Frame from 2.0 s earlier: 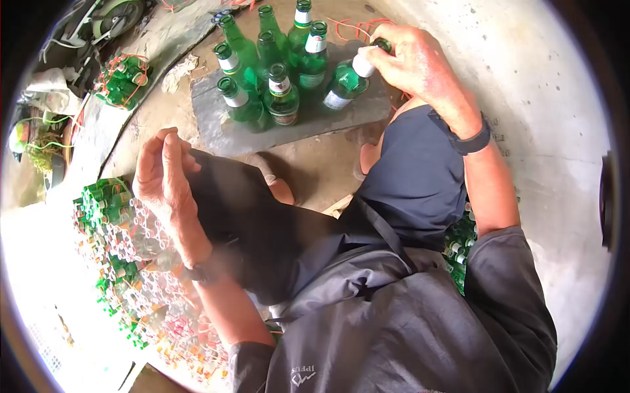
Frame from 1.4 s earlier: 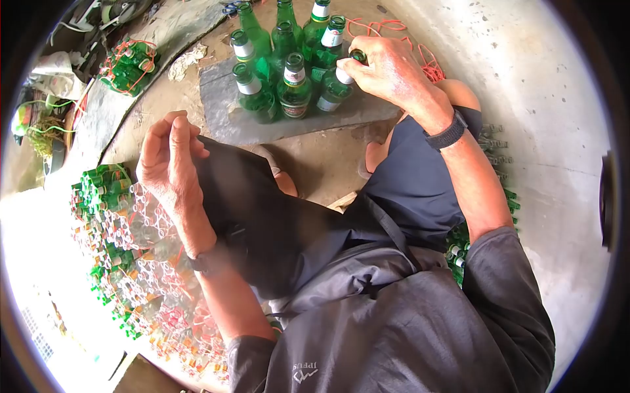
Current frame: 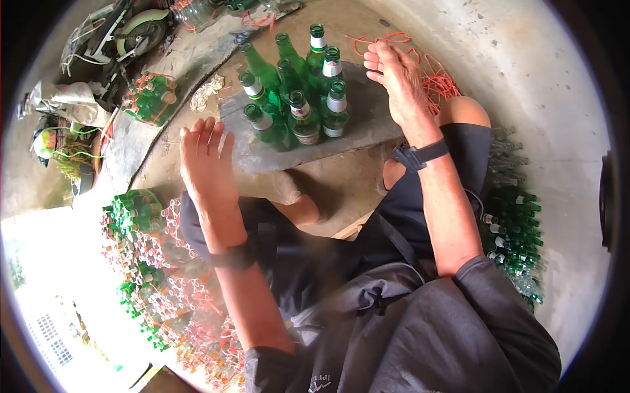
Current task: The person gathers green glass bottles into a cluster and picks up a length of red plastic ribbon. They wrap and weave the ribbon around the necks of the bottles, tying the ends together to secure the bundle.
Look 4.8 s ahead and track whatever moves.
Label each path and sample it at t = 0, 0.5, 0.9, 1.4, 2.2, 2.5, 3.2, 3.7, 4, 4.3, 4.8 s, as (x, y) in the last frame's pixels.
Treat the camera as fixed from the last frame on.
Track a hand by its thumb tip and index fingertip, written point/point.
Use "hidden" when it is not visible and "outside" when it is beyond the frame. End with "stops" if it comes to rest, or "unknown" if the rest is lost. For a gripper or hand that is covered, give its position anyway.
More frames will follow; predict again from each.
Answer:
left hand: (184, 130)/(202, 120) (233, 117)/(244, 114) (244, 111)/(256, 108) (251, 111)/(259, 104) (254, 118)/(257, 108) (263, 118)/(261, 106) (254, 115)/(258, 108) (254, 112)/(259, 104) (246, 117)/(250, 112) (235, 123)/(234, 119) (212, 134)/(211, 125)
right hand: (381, 42)/(369, 50) (364, 68)/(347, 73) (345, 71)/(327, 72) (337, 76)/(330, 68) (335, 72)/(327, 65) (331, 78)/(328, 70) (336, 79)/(330, 72) (341, 80)/(336, 74) (367, 76)/(362, 75) (398, 44)/(387, 42) (504, 52)/(490, 45)

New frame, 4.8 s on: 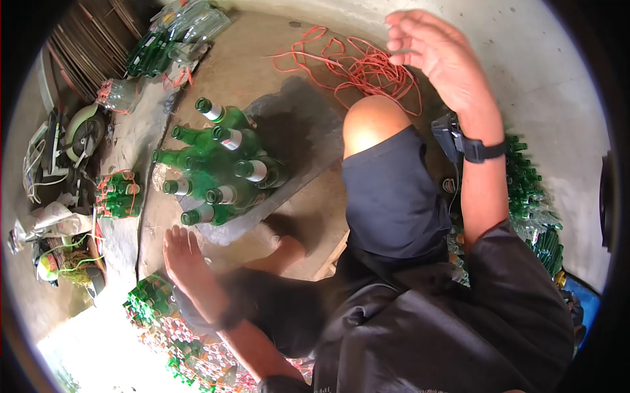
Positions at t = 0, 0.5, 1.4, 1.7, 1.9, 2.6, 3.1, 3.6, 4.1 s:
red plastic ribbon: (374, 72) (374, 72) (374, 72) (374, 72) (374, 72) (374, 72) (391, 70) (404, 72) (373, 220)
left hand: (170, 242)/(168, 229) (165, 280)/(168, 261) (161, 280)/(166, 255) (161, 285)/(167, 255) (160, 285)/(167, 255) (159, 277)/(166, 248) (171, 277)/(177, 243) (346, 246)/(278, 160) (335, 264)/(336, 255)
right hand: (413, 21)/(392, 18) (364, 106)/(356, 96) (349, 113)/(343, 109) (361, 113)/(355, 108) (354, 116)/(345, 107) (361, 99)/(356, 98) (465, 52)/(451, 38) (528, 124)/(495, 98) (475, 268)/(450, 275)

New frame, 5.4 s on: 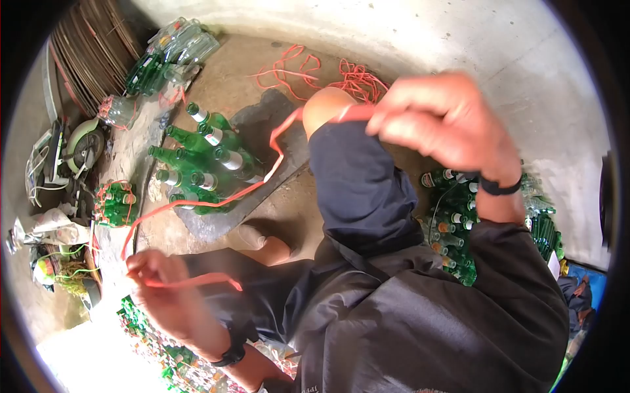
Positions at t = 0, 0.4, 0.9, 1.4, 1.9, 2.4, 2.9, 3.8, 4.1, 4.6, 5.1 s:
red plastic ribbon: (276, 162) (276, 214) (254, 158) (268, 150) (301, 210) (285, 196) (282, 206) (309, 207) (275, 171) (233, 257) (218, 229)
left hand: (123, 268)/(131, 255) (255, 224)/(267, 228) (125, 287)/(131, 287) (139, 254)/(151, 251) (275, 211)/(281, 222) (221, 216)/(237, 226) (244, 209)/(262, 213) (230, 215)/(252, 212) (169, 256)/(193, 244) (151, 292)/(174, 272) (152, 279)/(182, 277)
right hand: (386, 123)/(380, 129) (297, 204)/(311, 201) (407, 70)/(405, 77) (393, 122)/(391, 127) (345, 180)/(345, 174) (448, 47)/(445, 52) (442, 102)/(440, 92) (354, 121)/(352, 122) (459, 46)/(449, 40) (392, 95)/(387, 68) (257, 230)/(260, 228)

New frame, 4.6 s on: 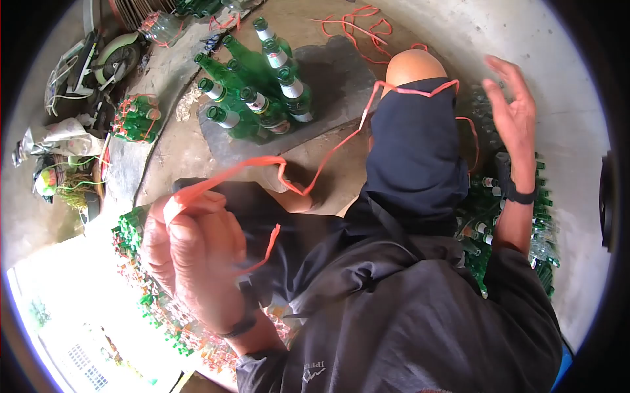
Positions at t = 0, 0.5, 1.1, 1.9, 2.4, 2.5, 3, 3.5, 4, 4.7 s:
red plastic ribbon: (295, 187) (261, 153) (222, 302) (262, 234) (242, 89) (234, 86) (204, 74) (224, 50) (193, 36) (228, 123)
left hand: (164, 211)/(206, 189) (169, 195)/(210, 200) (194, 212)/(217, 215) (229, 197)/(246, 200) (210, 178)/(227, 169) (200, 174)/(215, 163) (179, 165)/(211, 162) (162, 161)/(178, 162) (151, 128)/(163, 120) (221, 123)/(228, 125)
right hand: (484, 84)/(487, 58) (322, 163)/(323, 163) (322, 316)/(329, 317) (318, 288)/(281, 264) outside outside unknown

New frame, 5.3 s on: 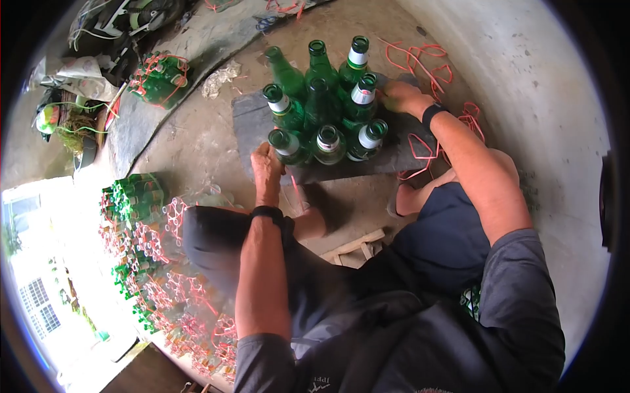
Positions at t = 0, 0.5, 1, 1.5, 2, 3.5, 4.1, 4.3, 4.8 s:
red plastic ribbon: (418, 152) (409, 171) (425, 152) (374, 125) (339, 171) (365, 163) (380, 168) (384, 172) (385, 174)
left hand: (275, 137)/(282, 152) (281, 152)/(288, 165) (290, 163)/(296, 173) (315, 172)/(321, 175) (350, 170)/(356, 174) (367, 159)/(374, 162) stops
right hand: (378, 93)/(387, 94) (383, 123)/(381, 119) (379, 139)/(379, 138) (378, 152)/(381, 152) (387, 161)/(394, 159) (389, 154)/(386, 160) (427, 124)/(430, 121) (488, 128)/(490, 125) (426, 201)/(419, 200)

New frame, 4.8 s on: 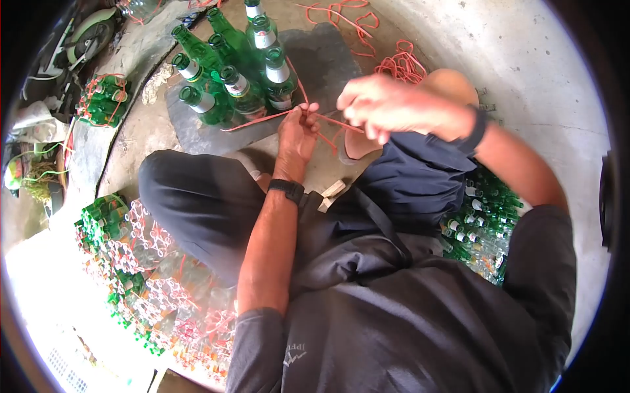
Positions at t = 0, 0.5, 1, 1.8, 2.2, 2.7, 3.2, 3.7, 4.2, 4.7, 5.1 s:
red plastic ribbon: (310, 108) (308, 108) (306, 104) (304, 106) (305, 108) (296, 105) stops
left hand: (296, 106)/(304, 105) (302, 105)/(307, 105) (308, 106)/(309, 105) (305, 107)/(306, 109) (306, 108)/(306, 113) (297, 111)/(295, 115) stops
right hand: (351, 110)/(346, 115) (331, 111)/(333, 119) (305, 86)/(309, 96) (309, 96)/(304, 99) (317, 109)/(311, 109) (312, 89)/(308, 89) (314, 91)/(310, 91) (323, 89)/(318, 90) (304, 97)/(302, 100) (305, 93)/(307, 94) (305, 94)/(307, 96)

